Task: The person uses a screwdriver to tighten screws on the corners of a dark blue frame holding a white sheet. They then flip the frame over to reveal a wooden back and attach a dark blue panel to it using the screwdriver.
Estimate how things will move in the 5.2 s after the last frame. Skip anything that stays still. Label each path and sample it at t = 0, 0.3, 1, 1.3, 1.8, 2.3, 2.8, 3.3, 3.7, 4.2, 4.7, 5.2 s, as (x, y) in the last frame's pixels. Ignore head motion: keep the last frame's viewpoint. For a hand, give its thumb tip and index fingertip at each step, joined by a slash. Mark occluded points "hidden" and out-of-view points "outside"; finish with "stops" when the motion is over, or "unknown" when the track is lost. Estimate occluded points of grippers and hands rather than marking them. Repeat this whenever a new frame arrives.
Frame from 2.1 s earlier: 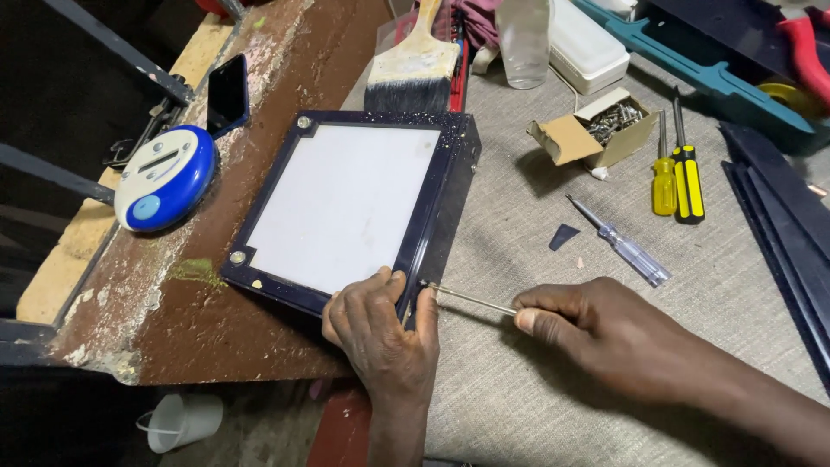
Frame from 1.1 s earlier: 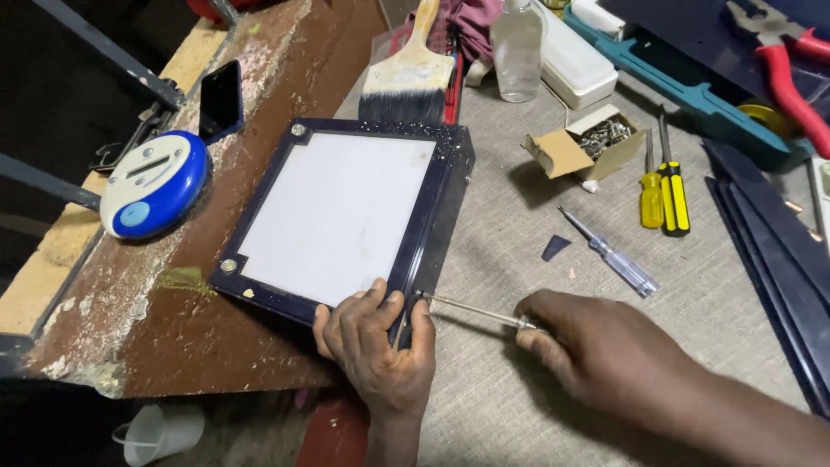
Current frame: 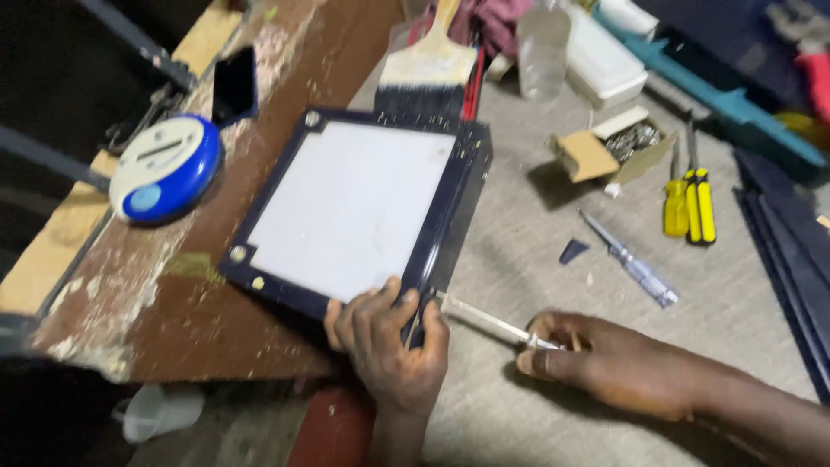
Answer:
long metal screwdriver: (499, 326) (500, 316) (495, 323) (505, 308) (504, 312) (502, 315) (500, 314) (504, 316) (494, 315) (488, 314) (501, 318) (490, 313)
right hand: (517, 361)/(535, 369) (517, 340)/(544, 360) (521, 324)/(526, 376) (546, 334)/(539, 294) (551, 343)/(543, 298) (541, 355)/(537, 310) (520, 350)/(525, 323) (523, 343)/(551, 353) (541, 351)/(528, 315) (569, 351)/(523, 312) (509, 344)/(522, 344) (510, 330)/(538, 369)

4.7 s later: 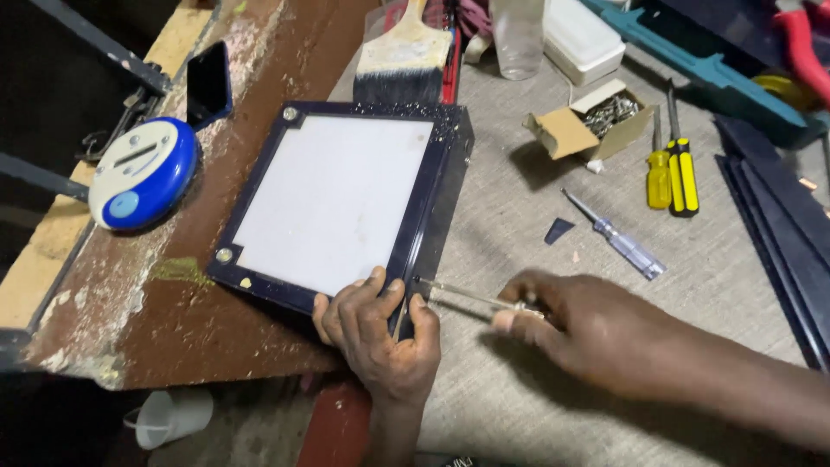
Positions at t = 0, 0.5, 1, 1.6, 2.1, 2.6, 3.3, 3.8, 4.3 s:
dark blue frame with white sheet and wooden back: (338, 208) (337, 205) (334, 219) (332, 228) (332, 226) (325, 231) (332, 241) (339, 247) (366, 262)
long metal screwdriver: (486, 300) (474, 296) (504, 296) (456, 290) (442, 303) (457, 281) (530, 230) (536, 288) (559, 224)
left hand: (411, 297)/(398, 291) (409, 298)/(403, 292) (383, 344)/(364, 311) (238, 293)/(254, 280) (228, 286)/(248, 292) (237, 296)/(245, 303) (264, 328)/(198, 342) (243, 355)/(209, 340) (251, 400)/(291, 357)
right hand: (494, 325)/(508, 324) (494, 311)/(523, 347) (511, 328)/(493, 325) (452, 345)/(434, 302) (409, 367)/(428, 330) (437, 322)/(429, 317) (503, 280)/(492, 257) (517, 292)/(511, 247) (544, 277)/(527, 240)

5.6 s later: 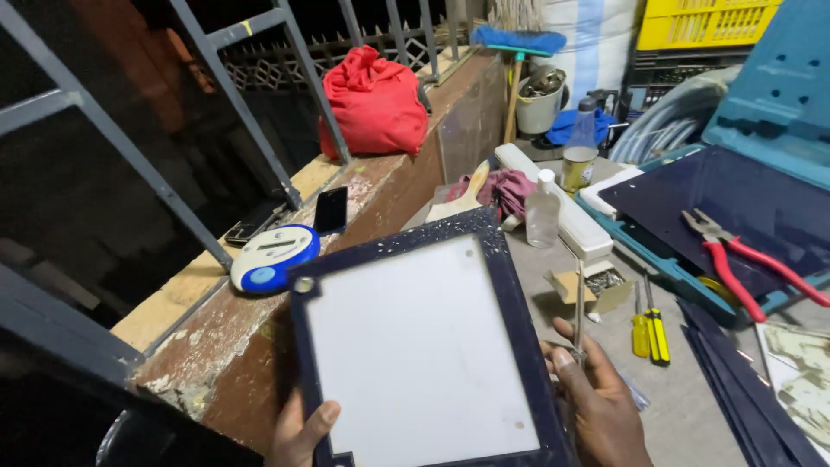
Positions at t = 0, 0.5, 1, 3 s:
dark blue frame with white sheet and wooden back: (421, 357) (439, 361) (459, 347) (474, 367)
long metal screwdriver: (578, 311) (641, 258) (629, 221) (629, 316)
right hand: (557, 344)/(554, 317) (594, 319)/(596, 291) (609, 266)/(604, 242) (611, 361)/(599, 331)

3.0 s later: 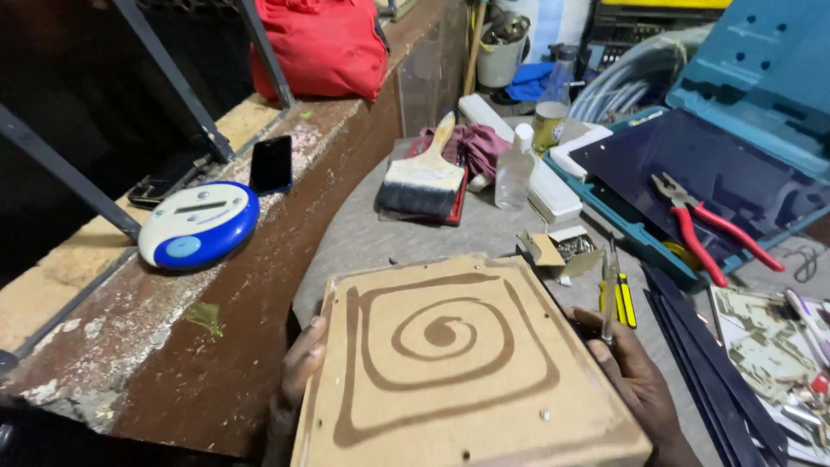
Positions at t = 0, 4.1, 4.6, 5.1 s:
dark blue frame with white sheet and wooden back: (447, 357) hidden hidden (522, 432)
long metal screwdriver: (610, 296) (645, 269) (781, 186) outside
glossy dark blue square panel: (694, 182) (710, 184) (791, 118) (591, 206)
right hand: (592, 343)/(576, 311) (678, 280)/(668, 257) outside outside

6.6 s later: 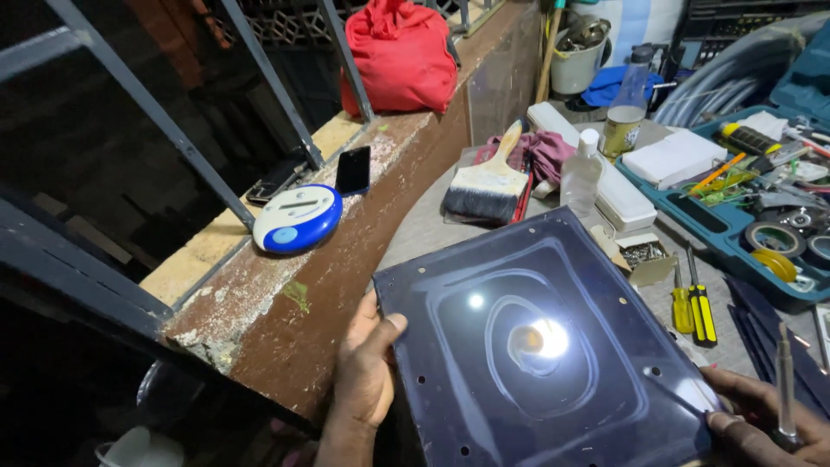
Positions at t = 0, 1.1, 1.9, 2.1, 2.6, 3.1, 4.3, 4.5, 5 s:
long metal screwdriver: (785, 387) (748, 300) (727, 328) (731, 331) (731, 327) (741, 327) (666, 398) (676, 393) (723, 375)
glossy dark blue square panel: (538, 344) (556, 360) (554, 361) (555, 365) (554, 364) (558, 362) (497, 375) (510, 372) (531, 362)
left hand: (398, 318)/(395, 277) outside/(473, 439) (425, 382)/(416, 348) (428, 384)/(414, 349) (428, 384)/(416, 351) (428, 384)/(417, 353) (371, 399)/(368, 365) (383, 389)/(378, 358) (403, 385)/(395, 352)
right hand: (713, 418)/(708, 371) (685, 350)/(662, 314) (683, 364)/(672, 331) (684, 364)/(673, 339) (676, 359)/(674, 331) (681, 361)/(682, 332) (643, 419)/(643, 370) (651, 417)/(649, 362) (700, 391)/(677, 350)

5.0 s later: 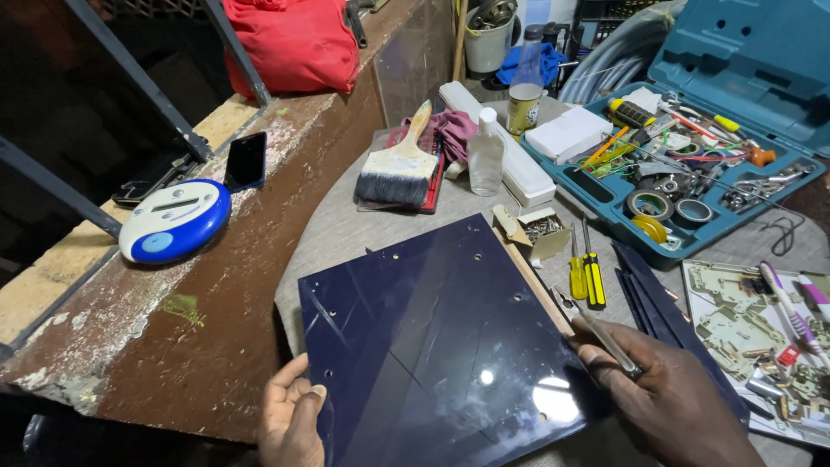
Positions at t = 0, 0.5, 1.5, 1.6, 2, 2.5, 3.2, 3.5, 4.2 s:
dark blue frame with white sheet and wooden back: (542, 296) (525, 354) outside outside outside outside outside outside outside
long metal screwdriver: (608, 341) (582, 271) (568, 265) (569, 266) (575, 266) (576, 268) (572, 267) (570, 269) (589, 262)
glossy dark blue square panel: (441, 350) (453, 345) (457, 352) (458, 353) (465, 347) stops
left hand: (314, 392)/(306, 357) (330, 385)/(317, 354) (338, 367)/(324, 344) (339, 368)/(324, 345) (340, 370)/(326, 345) (340, 371)/(328, 346) (341, 373)/(329, 343) stops
right hand: (589, 359)/(571, 322) (565, 297)/(555, 274) (545, 294)/(542, 272) (545, 294)/(542, 275) (548, 297)/(543, 276) (549, 297)/(547, 281) (549, 296)/(546, 278) (546, 297)/(542, 275) (560, 290)/(548, 282)

